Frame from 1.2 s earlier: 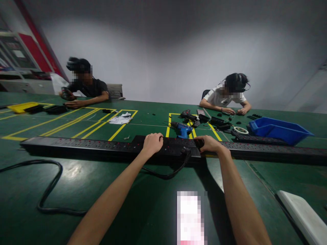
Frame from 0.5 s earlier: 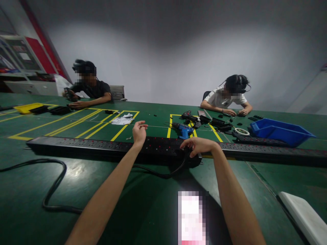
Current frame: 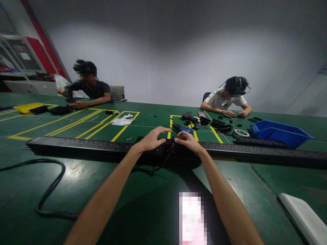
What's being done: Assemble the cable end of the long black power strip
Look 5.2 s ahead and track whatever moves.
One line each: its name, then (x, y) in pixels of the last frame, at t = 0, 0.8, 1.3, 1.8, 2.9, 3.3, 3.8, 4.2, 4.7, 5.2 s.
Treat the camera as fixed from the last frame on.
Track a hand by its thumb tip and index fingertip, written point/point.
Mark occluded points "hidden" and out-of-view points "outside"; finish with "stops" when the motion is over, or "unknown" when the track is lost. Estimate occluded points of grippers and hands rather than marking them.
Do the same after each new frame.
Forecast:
left hand: (164, 139)/(171, 131) (172, 141)/(172, 136) (172, 141)/(174, 136) (173, 141)/(175, 137) (176, 142)/(176, 138) (172, 143)/(175, 137) (170, 134)/(171, 135) (170, 133)/(170, 137) (170, 134)/(169, 136) (170, 139)/(169, 139)
right hand: (176, 140)/(177, 137) (182, 133)/(179, 135) (182, 134)/(178, 135) (181, 134)/(178, 135) (181, 135)/(178, 136) (180, 136)/(177, 137) (178, 136)/(176, 138) (175, 135)/(176, 139) (175, 137)/(176, 139) (176, 139)/(175, 139)

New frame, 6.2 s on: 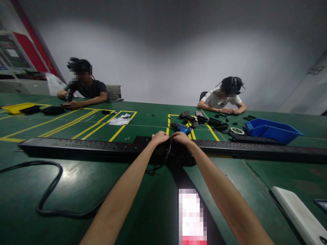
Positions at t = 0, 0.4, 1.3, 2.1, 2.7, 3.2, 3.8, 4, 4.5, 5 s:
right hand: (176, 139)/(171, 137) (173, 140)/(171, 137) (173, 140)/(172, 137) (173, 139)/(172, 134) (184, 130)/(181, 129) (178, 136)/(174, 132) (180, 143)/(169, 140) (180, 144)/(169, 139) (181, 140)/(175, 138) (179, 139)/(175, 140)

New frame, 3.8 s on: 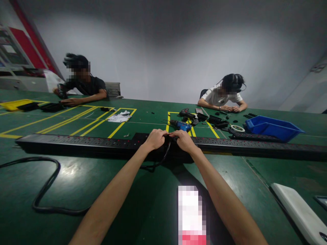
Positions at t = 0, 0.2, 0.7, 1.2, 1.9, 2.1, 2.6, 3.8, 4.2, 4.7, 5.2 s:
right hand: (179, 140)/(169, 137) (180, 141)/(169, 136) (181, 137)/(175, 135) (179, 136)/(174, 137) (180, 137)/(175, 137) (180, 137)/(175, 137) (181, 138)/(175, 138) (182, 138)/(175, 138) (182, 137)/(175, 136) (182, 138)/(175, 136) (171, 141)/(170, 134)

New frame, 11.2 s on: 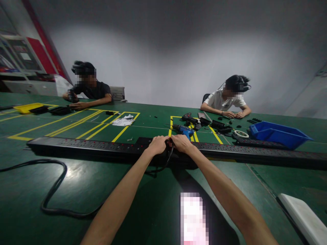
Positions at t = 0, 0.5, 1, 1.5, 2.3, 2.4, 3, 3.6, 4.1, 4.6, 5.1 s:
black power cable: (43, 208) (43, 209) (45, 208) (44, 208) (45, 207) (51, 204) stops
left hand: (164, 142)/(170, 139) (164, 142)/(170, 138) (164, 142)/(170, 139) (164, 142)/(170, 139) (163, 142)/(170, 138) (163, 142)/(170, 139) (164, 141)/(170, 140) (167, 140)/(170, 140) (170, 140)/(170, 139) (168, 139)/(163, 139) (167, 138)/(162, 139)
right hand: (172, 144)/(172, 140) (171, 139)/(172, 141) (175, 145)/(173, 141) (169, 142)/(172, 140) (174, 139)/(176, 135) (176, 141)/(178, 135) (193, 151)/(181, 143) (205, 154)/(195, 142) (207, 154)/(203, 144) (203, 153)/(198, 144) (204, 153)/(201, 143)

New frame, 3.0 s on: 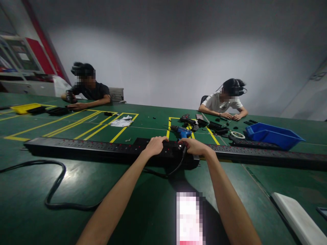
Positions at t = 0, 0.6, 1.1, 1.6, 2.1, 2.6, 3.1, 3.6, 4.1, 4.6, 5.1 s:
black power cable: (48, 203) (48, 203) (48, 203) (48, 203) (48, 203) (48, 203) (48, 203) (39, 208) stops
left hand: (161, 142)/(168, 141) (165, 141)/(168, 140) (167, 140)/(167, 139) (166, 140)/(161, 140) (165, 139)/(160, 139) (162, 139)/(158, 139) (161, 139)/(161, 136) (168, 143)/(171, 137) (171, 142)/(178, 137) (171, 142)/(172, 137) (170, 141)/(172, 135)
right hand: (190, 151)/(178, 144) (202, 154)/(192, 142) (204, 154)/(200, 144) (199, 154)/(195, 144) (201, 153)/(198, 144) (200, 153)/(197, 144) (192, 149)/(184, 140) (182, 149)/(177, 140) (177, 139)/(177, 128) (184, 141)/(183, 140) (185, 141)/(183, 140)

